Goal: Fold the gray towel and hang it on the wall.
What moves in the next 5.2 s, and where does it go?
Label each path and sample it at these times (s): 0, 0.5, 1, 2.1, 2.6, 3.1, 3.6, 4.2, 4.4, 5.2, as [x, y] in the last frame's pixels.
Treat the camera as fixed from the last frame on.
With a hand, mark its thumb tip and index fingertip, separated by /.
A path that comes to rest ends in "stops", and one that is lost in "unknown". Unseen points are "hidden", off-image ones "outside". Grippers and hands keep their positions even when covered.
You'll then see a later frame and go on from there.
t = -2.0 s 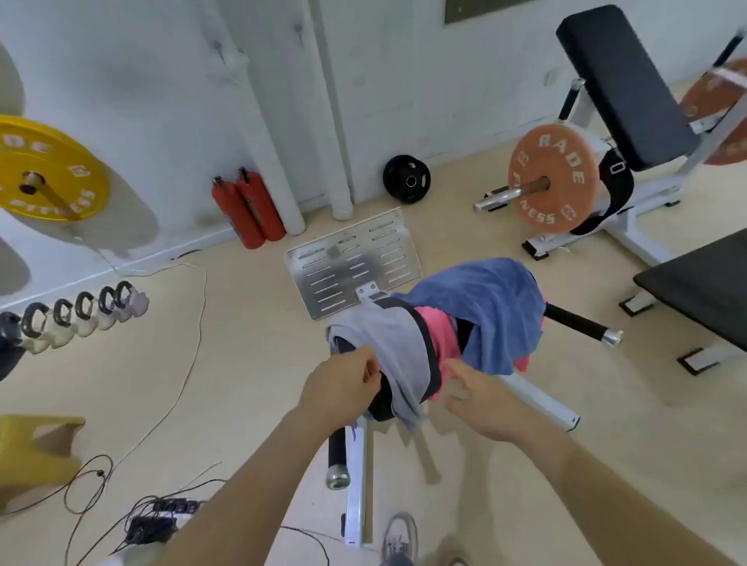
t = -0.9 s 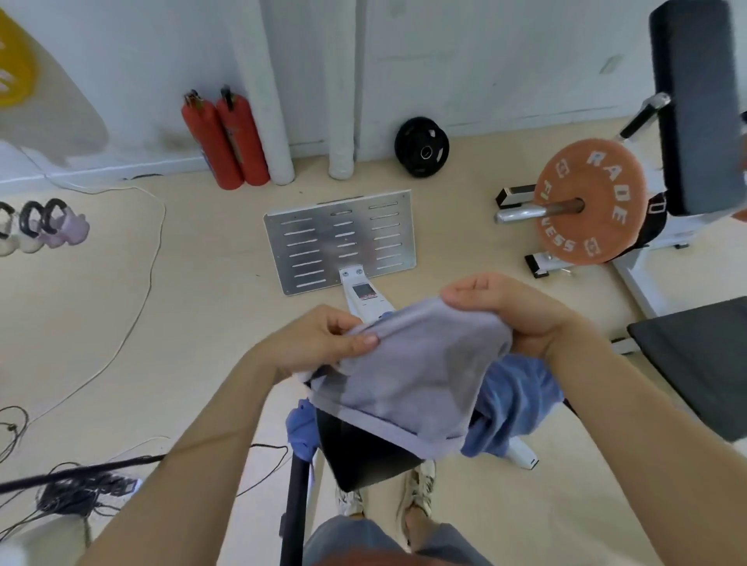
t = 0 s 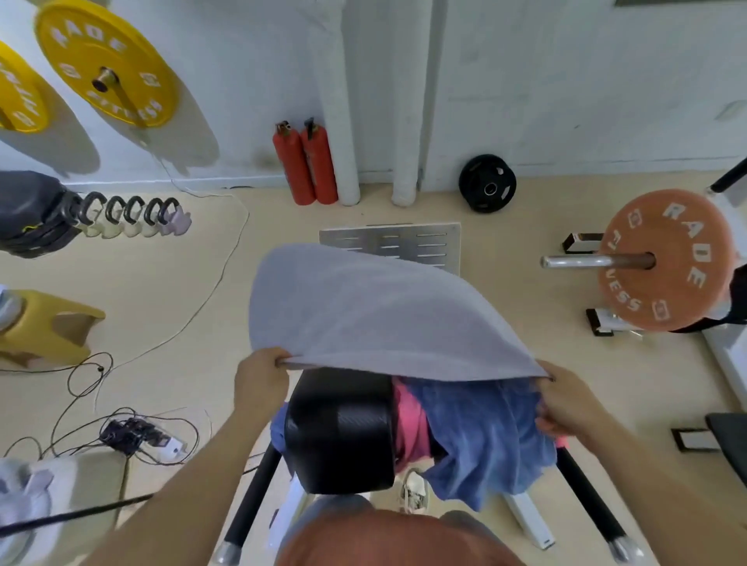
gray towel: [379, 317] [408, 382] [399, 376] [397, 309] [356, 211] [333, 264] [313, 242] [289, 249] [284, 229] [267, 251]
left hand: [270, 372]/[292, 359] [285, 397]/[284, 394] [280, 382]/[291, 372] [396, 228]/[418, 195] [394, 48]/[387, 24] [354, 61]/[343, 20] [320, 35]/[367, 12] [338, 83]/[336, 5] [339, 104]/[327, 67] [223, 82]/[208, 66]
right hand: [545, 387]/[519, 376] [527, 386]/[528, 411] [515, 385]/[503, 353] [405, 173]/[399, 217] [378, 88]/outside [370, 63]/[338, 69] [374, 54]/[349, 41] [333, 80]/[315, 48] [321, 78]/[303, 66] [365, 287]/[365, 282]

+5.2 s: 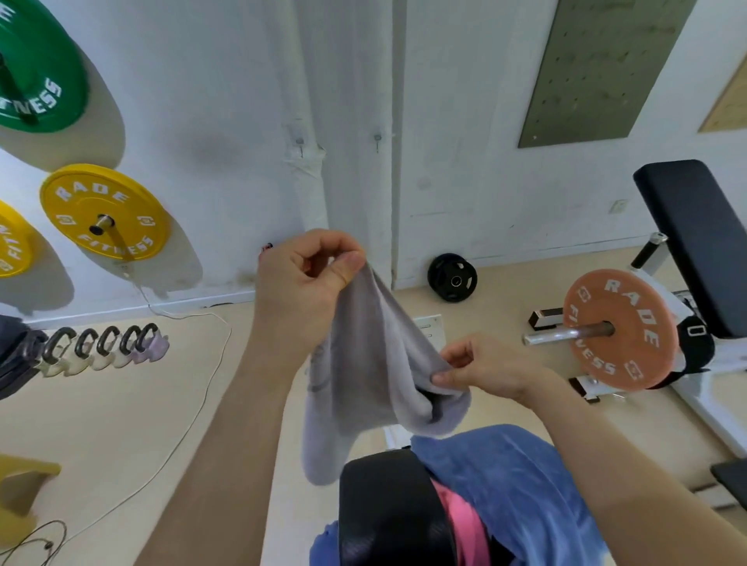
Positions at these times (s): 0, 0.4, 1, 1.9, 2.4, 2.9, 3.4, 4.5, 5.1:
gray towel: [371, 368] [383, 374] [401, 377] [410, 501] [408, 524] [403, 528] [425, 488] [406, 482] [360, 449]
left hand: [357, 255]/[363, 250] [298, 319]/[308, 312] [316, 349]/[319, 346] [330, 553]/[334, 553] outside outside [355, 469]/[375, 472] [402, 426]/[403, 414] [327, 387]/[322, 378]
right hand: [434, 386]/[431, 381] [492, 346]/[482, 342] [501, 328]/[484, 321] [505, 527]/[513, 548] [504, 561]/[501, 559] [474, 531]/[488, 542] [473, 439]/[469, 426] [401, 420]/[390, 427] [424, 435]/[440, 450]

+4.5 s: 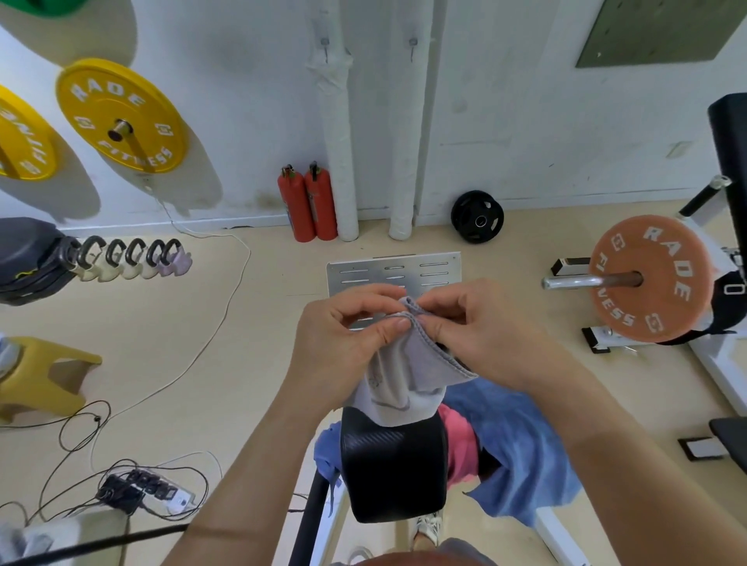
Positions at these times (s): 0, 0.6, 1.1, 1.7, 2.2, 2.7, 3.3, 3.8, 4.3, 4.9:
gray towel: [406, 371] [363, 336] [381, 339] [383, 355] [407, 348] [437, 372] [405, 408] [413, 398] [411, 392] [403, 329]
left hand: [408, 321]/[410, 306] [335, 277]/[330, 264] [322, 293]/[330, 274] [383, 273]/[397, 258] [368, 316]/[345, 288] [364, 431]/[386, 402] [314, 400]/[306, 391] [358, 399]/[358, 396] [353, 409]/[350, 383] [379, 368]/[400, 338]
right hand: [407, 316]/[396, 321] [430, 327]/[445, 347] [427, 302]/[454, 314] [398, 281]/[391, 233] [385, 247]/[386, 247] [503, 203]/[494, 227] [487, 350]/[485, 363] [466, 381]/[474, 388] [463, 374]/[479, 380] [429, 330]/[431, 303]

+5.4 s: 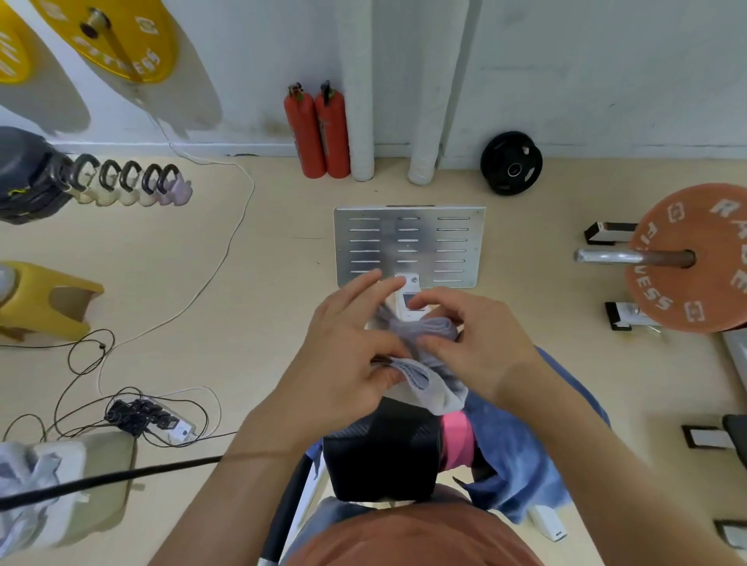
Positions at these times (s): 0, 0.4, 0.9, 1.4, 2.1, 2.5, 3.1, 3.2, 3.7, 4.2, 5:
gray towel: [423, 356] [402, 352] [404, 363] [413, 391] [399, 403] [342, 565] outside outside outside outside outside
left hand: [402, 371]/[413, 363] [402, 334]/[411, 328] [367, 334]/[383, 324] [411, 341]/[406, 343] [374, 343]/[383, 322] [235, 389]/[240, 380] outside outside outside outside outside
right hand: [419, 337]/[406, 311] [420, 362]/[410, 339] [452, 379]/[481, 371] [407, 363]/[417, 350] [427, 409]/[459, 401] [435, 528]/[463, 473] outside outside outside outside outside

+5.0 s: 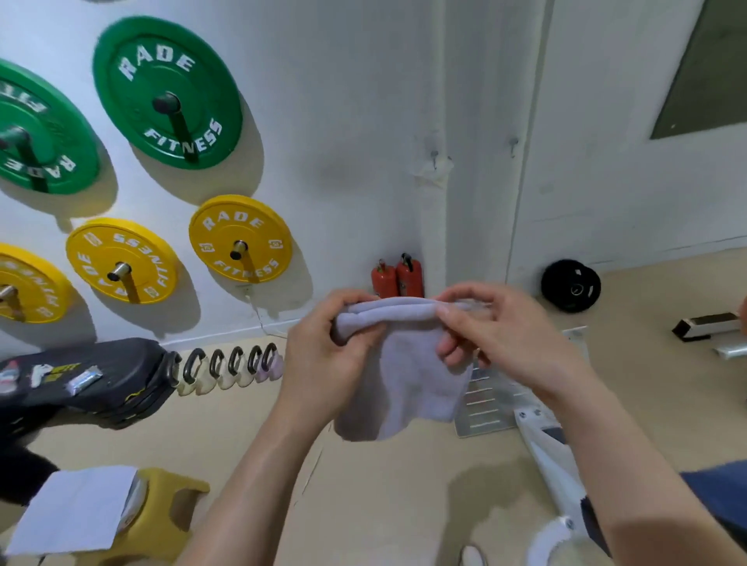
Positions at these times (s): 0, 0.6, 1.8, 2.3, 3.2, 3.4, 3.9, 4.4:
gray towel: [400, 368] [427, 178] outside outside [432, 7] [429, 6] outside outside
left hand: [381, 323]/[382, 302] [418, 143]/[414, 135] outside outside outside outside outside [418, 0]/outside
right hand: [436, 304]/[432, 307] [446, 148]/[445, 150] outside outside outside outside outside outside

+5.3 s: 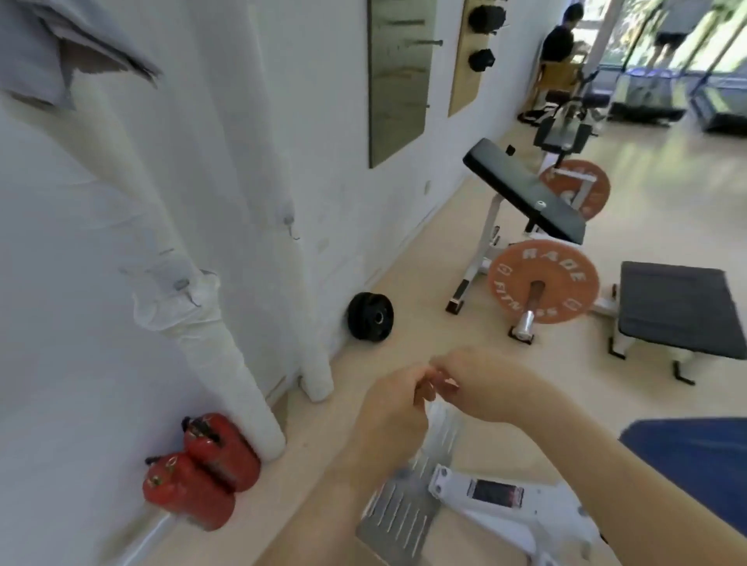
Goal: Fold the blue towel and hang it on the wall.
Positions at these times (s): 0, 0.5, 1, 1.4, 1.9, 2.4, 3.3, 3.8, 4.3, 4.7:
left hand: [413, 393]/[444, 389] outside outside outside outside outside outside outside outside outside
right hand: [433, 378]/[435, 395] outside outside outside outside outside outside outside outside outside

